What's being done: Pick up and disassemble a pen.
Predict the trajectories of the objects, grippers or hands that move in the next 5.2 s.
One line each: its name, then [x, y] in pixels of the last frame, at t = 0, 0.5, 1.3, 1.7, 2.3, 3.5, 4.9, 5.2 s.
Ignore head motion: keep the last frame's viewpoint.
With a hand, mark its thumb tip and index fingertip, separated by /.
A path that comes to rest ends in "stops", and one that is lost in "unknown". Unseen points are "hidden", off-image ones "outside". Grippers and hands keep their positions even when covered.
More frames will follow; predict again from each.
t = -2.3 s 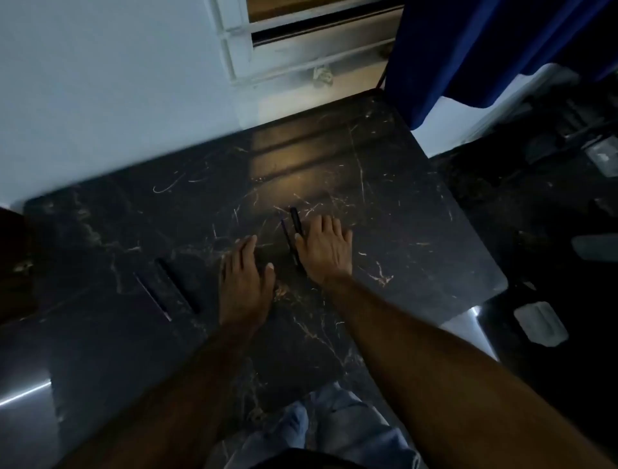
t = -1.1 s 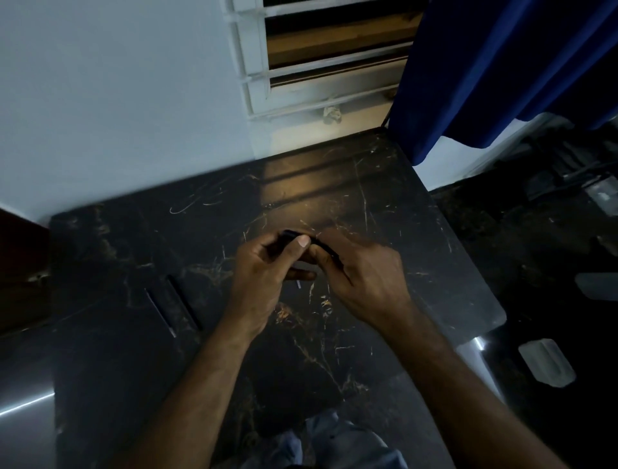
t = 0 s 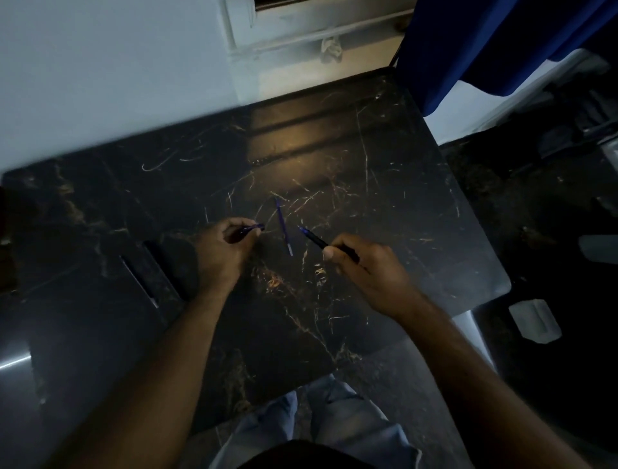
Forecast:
black pen barrel: [338, 250] [336, 262] [347, 250] [368, 201] [383, 187] [342, 184] [355, 162] [361, 160]
blue-tipped pen grip section: [312, 236] [310, 246] [315, 231] [321, 184] [332, 175] [282, 184] [271, 151] [267, 138]
left hand: [257, 233]/[252, 224] [263, 244]/[258, 233] [280, 214]/[285, 202] [316, 185]/[322, 186] [320, 156]/[327, 186] [285, 167]/[278, 190] [279, 158]/[279, 146] [271, 150]/[277, 135]
right hand: [330, 248]/[332, 261] [327, 261]/[327, 270] [334, 248]/[328, 259] [351, 206]/[342, 203] [359, 185]/[360, 184] [320, 182]/[322, 183] [333, 154]/[309, 148] [314, 157]/[312, 146]

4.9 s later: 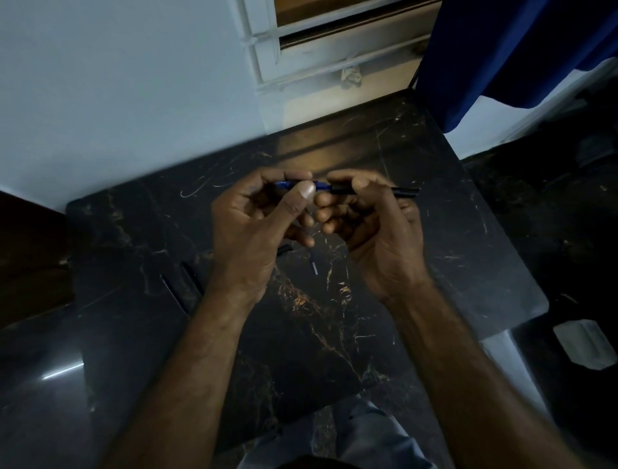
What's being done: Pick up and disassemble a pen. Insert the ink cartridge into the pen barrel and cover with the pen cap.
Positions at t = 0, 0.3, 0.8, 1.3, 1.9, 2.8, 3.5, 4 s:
black pen barrel: [375, 191] [380, 190] [398, 188] [396, 213] [379, 223] [361, 203] [392, 217] [391, 219]
blue-tipped pen grip section: [297, 186] [295, 176] [267, 171] [262, 230] [274, 235] hidden [280, 236] [280, 236]
blue ink cartridge: hidden hidden [303, 166] [307, 204] [297, 215] [248, 177] [252, 285] [256, 256]
left hand: [305, 190]/[305, 180] [298, 185]/[303, 172] [267, 181]/[270, 168] [265, 232]/[265, 226] [278, 237]/[275, 227] [294, 197]/[300, 191] [256, 266]/[260, 264] [260, 236]/[256, 236]
right hand: [354, 185]/[331, 180] [337, 189]/[334, 179] [352, 184]/[345, 180] [365, 212]/[353, 203] [352, 226]/[339, 217] [326, 199]/[315, 188] [358, 215]/[344, 206] [357, 220]/[342, 211]

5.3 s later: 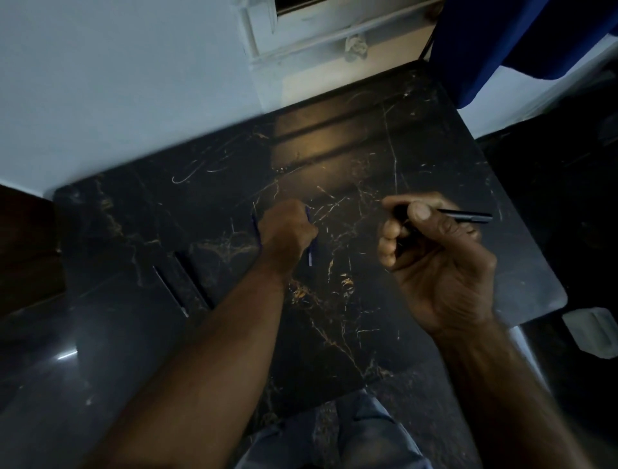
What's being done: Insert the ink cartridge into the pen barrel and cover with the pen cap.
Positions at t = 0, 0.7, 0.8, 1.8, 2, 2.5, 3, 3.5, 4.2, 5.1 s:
black pen barrel: [444, 215] [431, 177] [418, 172] [397, 167] [396, 164] [389, 176] [411, 200] [452, 145] [450, 125] [414, 129]
blue-tipped pen grip section: [278, 225] [278, 225] [278, 225] [278, 225] [278, 225] [278, 225] [277, 224] [323, 131] [291, 122] [315, 131]
blue ink cartridge: [309, 237] hidden hidden hidden hidden hidden [363, 149] [356, 61] [310, 56] hidden
left hand: [312, 229]/[300, 224] [244, 135]/[248, 149] [235, 139]/[242, 148] [287, 139]/[330, 141] [298, 136]/[343, 135] [260, 149]/[275, 130] [279, 227]/[279, 219] [315, 143]/[319, 126] [297, 132]/[304, 110] [325, 134]/[329, 131]
right hand: [404, 213]/[383, 205] [386, 176]/[384, 171] [373, 172]/[369, 164] [362, 167]/[362, 162] [361, 161]/[360, 159] [363, 176]/[366, 175] [392, 199]/[394, 203] [420, 145]/[408, 135] [411, 125]/[397, 115] [376, 132]/[364, 126]

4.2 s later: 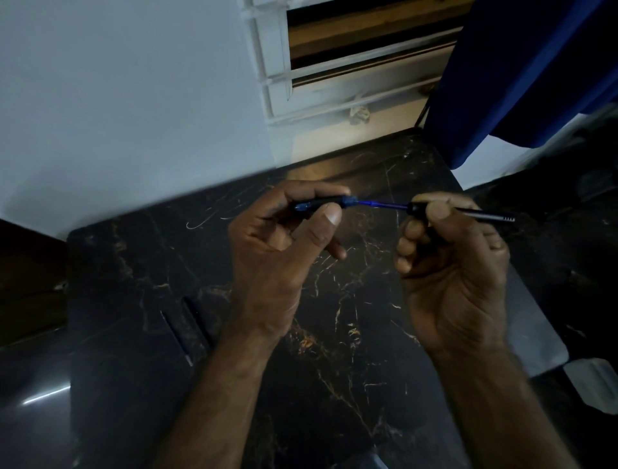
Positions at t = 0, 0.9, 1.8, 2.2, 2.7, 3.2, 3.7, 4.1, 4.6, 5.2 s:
black pen barrel: [462, 214] [431, 216] [399, 220] [386, 219] [372, 235] [372, 216] [384, 216] [377, 210] [387, 214] [388, 199]
blue-tipped pen grip section: [324, 203] [343, 208] [320, 211] [311, 214] [303, 217] [301, 215] [308, 217] [305, 208] [311, 213] [313, 201]
left hand: [331, 213]/[339, 197] [354, 214]/[357, 211] [330, 219]/[334, 206] [321, 222]/[326, 209] [312, 224]/[317, 216] [312, 221]/[316, 208] [322, 222]/[326, 211] [317, 215]/[316, 187] [325, 215]/[330, 206] [327, 206]/[329, 189]
right hand: [428, 210]/[415, 202] [399, 216]/[387, 208] [373, 218]/[374, 211] [369, 222]/[368, 210] [367, 231]/[365, 235] [379, 213]/[367, 234] [381, 211]/[362, 211] [367, 193]/[358, 222] [372, 201]/[359, 201] [365, 208]/[359, 188]

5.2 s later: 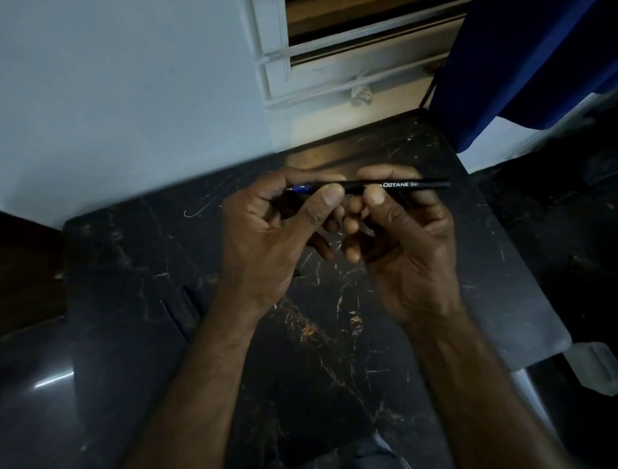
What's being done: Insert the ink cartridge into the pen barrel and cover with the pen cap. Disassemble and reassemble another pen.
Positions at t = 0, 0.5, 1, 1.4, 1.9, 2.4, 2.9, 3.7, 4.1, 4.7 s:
black pen barrel: [394, 185] [388, 186] [382, 189] [410, 215] [465, 182] [445, 183] [449, 183] [315, 269] [318, 270] [308, 263]
black pen cap: [296, 274] [296, 274] [296, 274] [289, 274] [319, 203] [317, 206] [317, 185] [304, 249] stops
blue-tipped pen grip section: [314, 188] [307, 191] [316, 199] [358, 220] [388, 191] hidden hidden hidden hidden hidden
blue ink cartridge: hidden [272, 300] [272, 300] hidden hidden hidden hidden [266, 270] [295, 264] [291, 258]
left hand: [329, 193]/[331, 175] [320, 194]/[322, 178] [324, 201]/[324, 180] [295, 277]/[294, 264] [315, 212]/[320, 196] [333, 205]/[334, 179] [331, 191]/[339, 180] [274, 278]/[269, 283] [299, 270]/[298, 274] [287, 278]/[286, 284]
right hand: [370, 194]/[363, 173] [367, 190]/[356, 183] [369, 182]/[360, 194] [395, 205]/[379, 218] [449, 173]/[429, 174] [409, 178]/[406, 172] [396, 173]/[404, 186] [315, 270]/[320, 272] [315, 269]/[322, 259] [325, 274]/[330, 268]

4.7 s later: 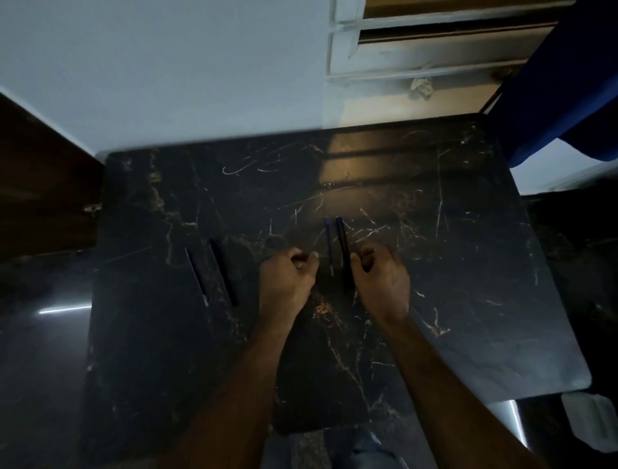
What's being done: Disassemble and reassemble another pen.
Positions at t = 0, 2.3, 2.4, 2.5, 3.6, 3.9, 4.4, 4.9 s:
black pen with blue tip: [223, 273] [276, 235] [278, 252] [282, 260] [276, 273] [279, 245] [269, 248] [278, 247]
left hand: [315, 251]/[314, 257] [219, 254]/[217, 238] [220, 258]/[217, 245] [224, 260]/[220, 248] [212, 250]/[209, 231] [215, 249]/[217, 225] [187, 211]/[185, 259] [208, 232]/[205, 233]
right hand: [353, 256]/[359, 252] [236, 224]/[226, 231] [238, 243]/[232, 250] [244, 252]/[242, 258] [237, 267]/[231, 270] [236, 235]/[238, 244] [223, 240]/[221, 252] [236, 237]/[239, 248]

